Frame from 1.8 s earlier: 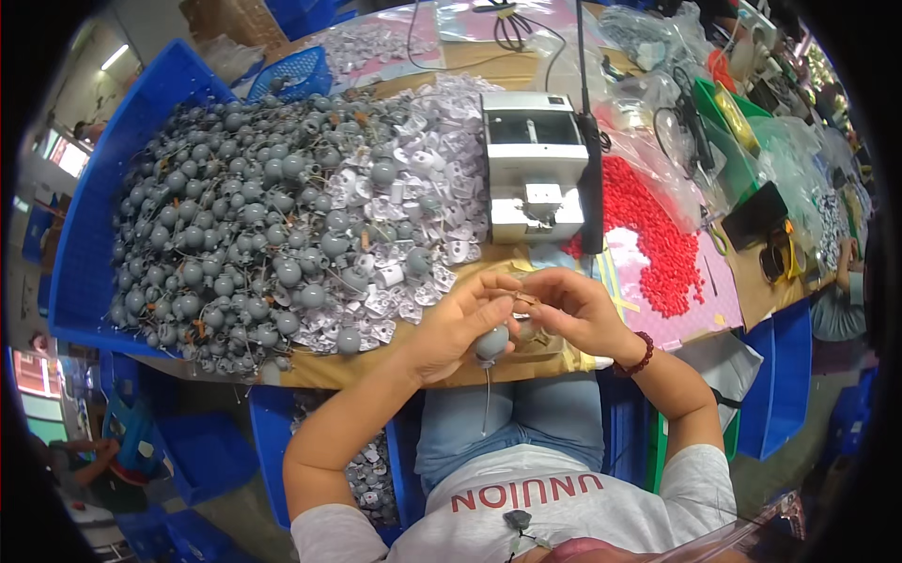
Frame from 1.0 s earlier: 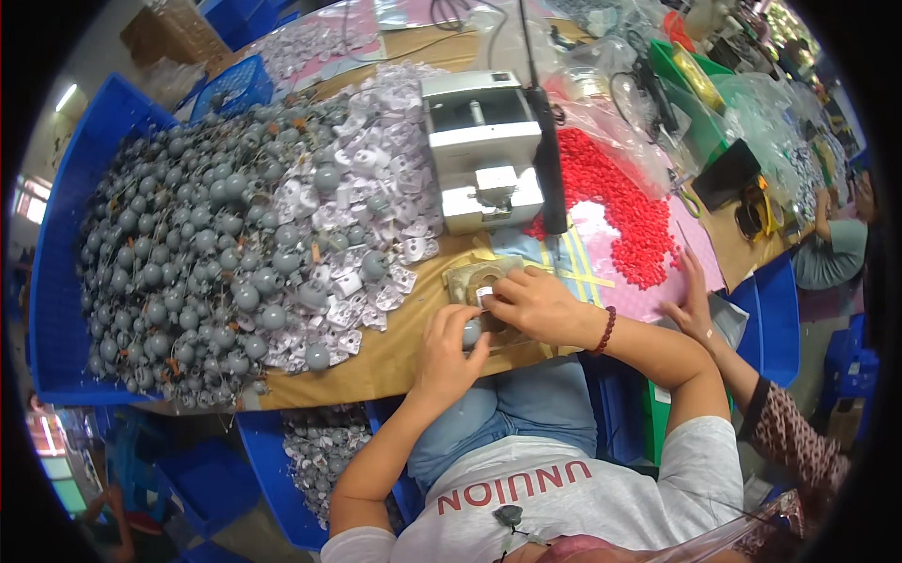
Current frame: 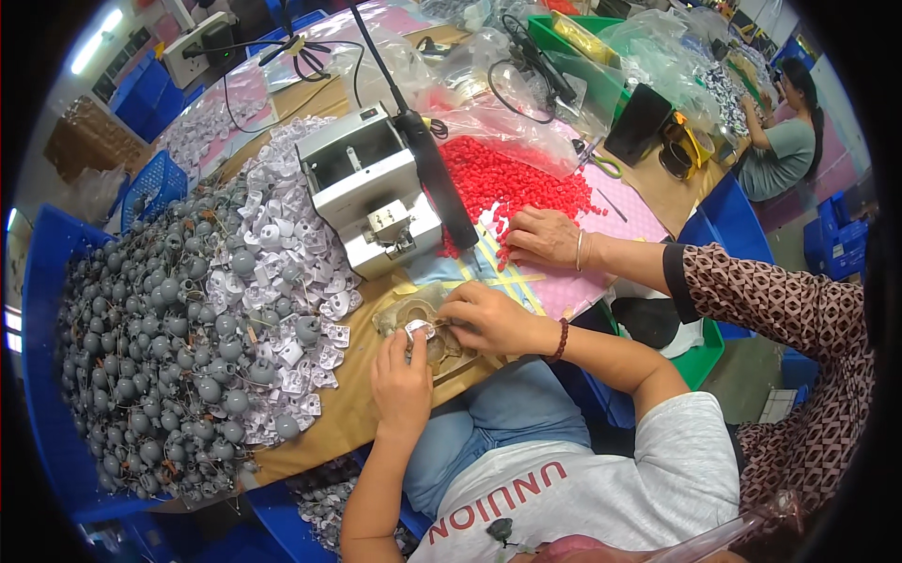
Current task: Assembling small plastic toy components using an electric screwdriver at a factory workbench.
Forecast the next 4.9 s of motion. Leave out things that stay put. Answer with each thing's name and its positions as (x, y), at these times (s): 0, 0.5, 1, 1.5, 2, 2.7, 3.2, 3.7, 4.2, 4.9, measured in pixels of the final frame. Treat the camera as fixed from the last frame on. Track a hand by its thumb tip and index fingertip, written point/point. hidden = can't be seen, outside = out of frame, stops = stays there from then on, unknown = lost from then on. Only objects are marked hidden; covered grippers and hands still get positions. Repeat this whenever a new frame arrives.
black electric screwdriver: (437, 180) (437, 180) (437, 180) (437, 180) (437, 180) (437, 180) (437, 180) (432, 164) (467, 127) (409, 217)
grey ball-shaped toy part with cord: (436, 330) (446, 313) (445, 303) (437, 296) (429, 309) (416, 318) (419, 313) (420, 319) (422, 322) hidden
left hand: (418, 363)/(417, 330) (419, 358)/(417, 331) (419, 360)/(419, 332) (423, 358)/(424, 330) (424, 357)/(424, 331) (420, 358)/(420, 337) (419, 337)/(408, 314) stops
right hand: (456, 331)/(442, 317) (443, 329)/(432, 311) (445, 318)/(432, 291) (444, 311)/(428, 286) (431, 321)/(422, 302) (423, 329)/(408, 309) (422, 326)/(407, 301) (438, 199)/(451, 160) (403, 164)/(421, 117) (369, 278)/(368, 224)

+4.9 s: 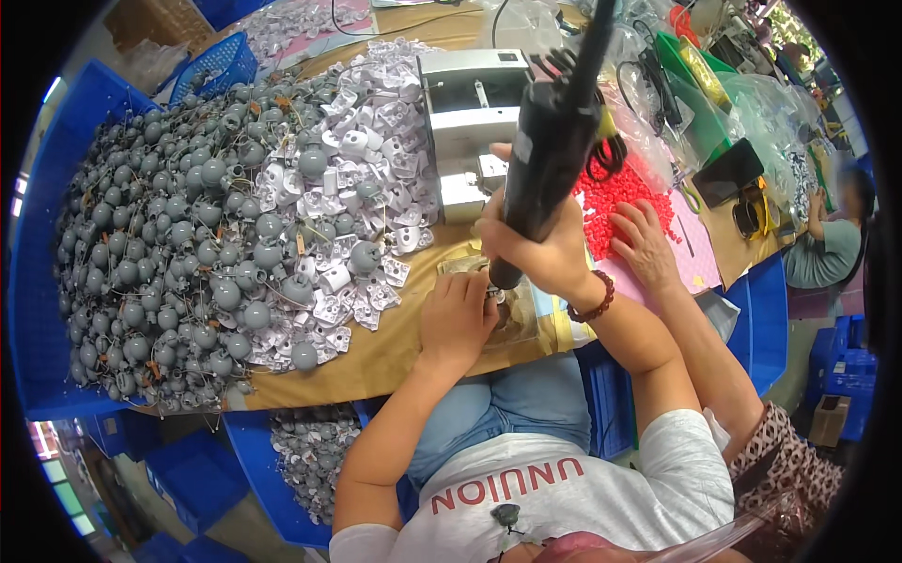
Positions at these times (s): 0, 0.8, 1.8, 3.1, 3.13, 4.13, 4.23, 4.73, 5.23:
black electric screwdriver: (538, 176) (530, 238) (563, 178) (560, 164) stops
left hand: (486, 303)/(484, 276) (492, 307)/(482, 286) (482, 302)/(475, 271) (483, 304)/(478, 278) (483, 304)/(478, 277) (479, 302)/(477, 277) (480, 309)/(477, 285) (365, 427)/(361, 403) (430, 243)/(430, 234)
right hand: (477, 225)/(493, 166) (477, 279)/(480, 220) (503, 219)/(517, 190) (486, 259)/(480, 252) (487, 260)/(482, 254) (482, 265)/(481, 265) (506, 261)/(498, 252) (717, 269)/(717, 260) (712, 247)/(713, 245)

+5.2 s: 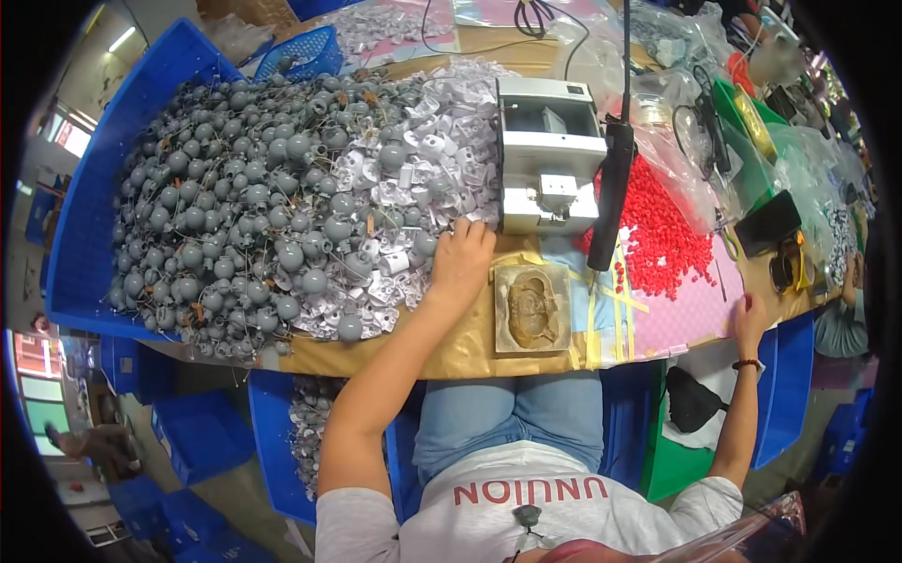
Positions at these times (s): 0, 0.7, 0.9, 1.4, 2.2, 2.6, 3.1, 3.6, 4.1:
grey ball-shaped toy part with cord: hidden hidden hidden (471, 276) (510, 343) (514, 337) (587, 315) (560, 279) (531, 286)
left hand: (483, 250)/(484, 241) (529, 313)/(535, 284) (507, 298)/(504, 266) (462, 247)/(466, 252) (523, 351)/(517, 322) (518, 346)/(519, 317) (517, 330)/(530, 301) (515, 333)/(527, 304) (519, 323)/(523, 304)
right hand: (744, 296)/(745, 294) (550, 310)/(554, 301) (533, 315)/(534, 307) (543, 306)/(544, 276) (548, 324)/(533, 307) (545, 329)/(532, 309) (586, 321)/(581, 302) (563, 290)/(563, 270) (538, 302)/(533, 272)

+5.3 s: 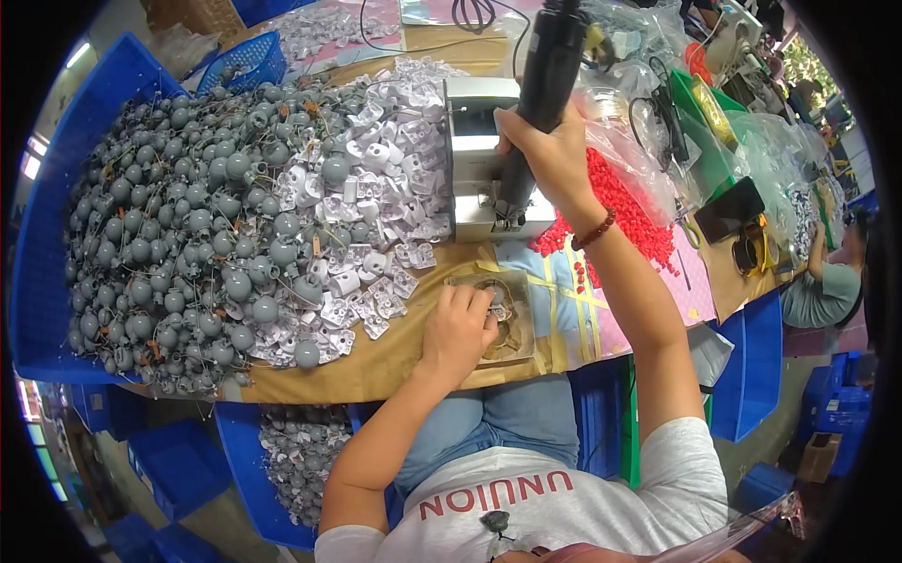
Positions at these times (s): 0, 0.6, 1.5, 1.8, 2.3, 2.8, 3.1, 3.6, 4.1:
black electric screwdriver: (538, 113) (548, 217) (564, 289) (553, 291) (554, 252) (565, 189) stops
right hand: (496, 116)/(510, 82) (494, 251)/(511, 181) (494, 314)/(508, 269) (491, 318)/(502, 282) (500, 287)/(509, 260) (520, 289)/(518, 270) (498, 285)/(498, 282) (494, 261)/(498, 266) (491, 251)/(496, 256)

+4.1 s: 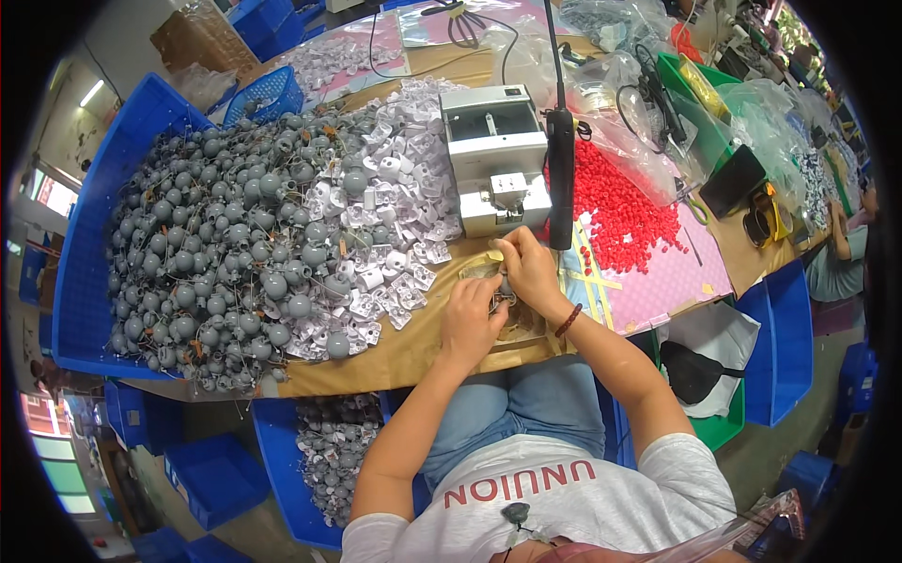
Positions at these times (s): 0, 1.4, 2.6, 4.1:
small white plastic toy shell: hidden (485, 305) (502, 295) (499, 294)
left hand: (503, 306)/(498, 281) (486, 301)/(478, 292) (326, 234)/(321, 231) (500, 339)/(495, 319)
right hand: (499, 242)/(505, 247) (567, 283)/(565, 278) (515, 303)/(508, 287) (518, 310)/(505, 301)

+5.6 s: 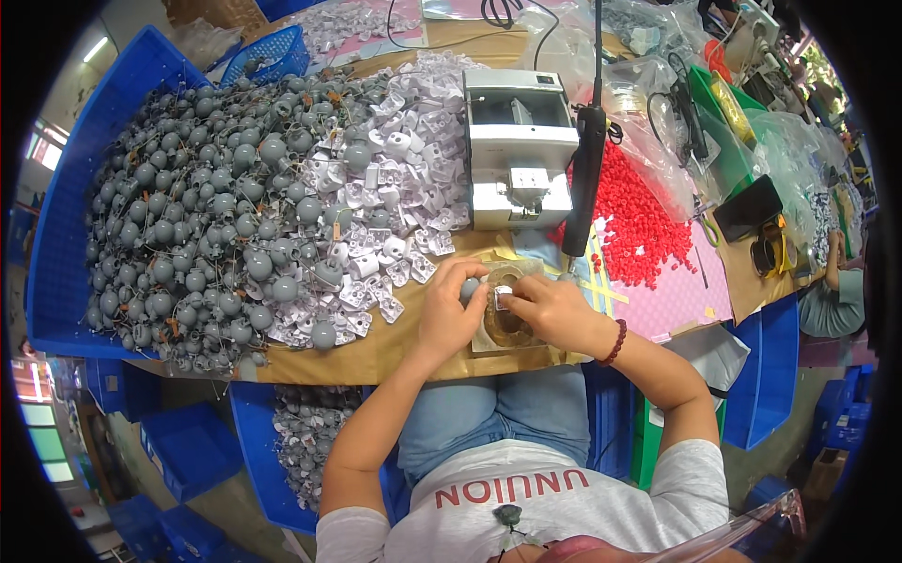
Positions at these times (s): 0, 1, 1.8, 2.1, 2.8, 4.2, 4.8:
black electric screwdriver: (584, 180) (584, 180) (584, 180) (584, 180) (645, 147) (569, 245) (564, 271)
grey ball-shaped toy part with cord: (471, 290) (570, 289) (511, 285) (510, 282) (508, 286) hidden hidden
left hand: (482, 287)/(481, 272) (495, 325)/(500, 299) (490, 325)/(499, 304) (504, 307)/(505, 285) (504, 309)/(504, 283) (504, 308)/(500, 290) (506, 311)/(505, 276)
right hand: (523, 316)/(504, 299) (566, 292)/(562, 278) (513, 296)/(509, 268) (513, 299)/(512, 252) (575, 154)/(606, 106) (505, 282)/(524, 215) (496, 295)/(508, 287)

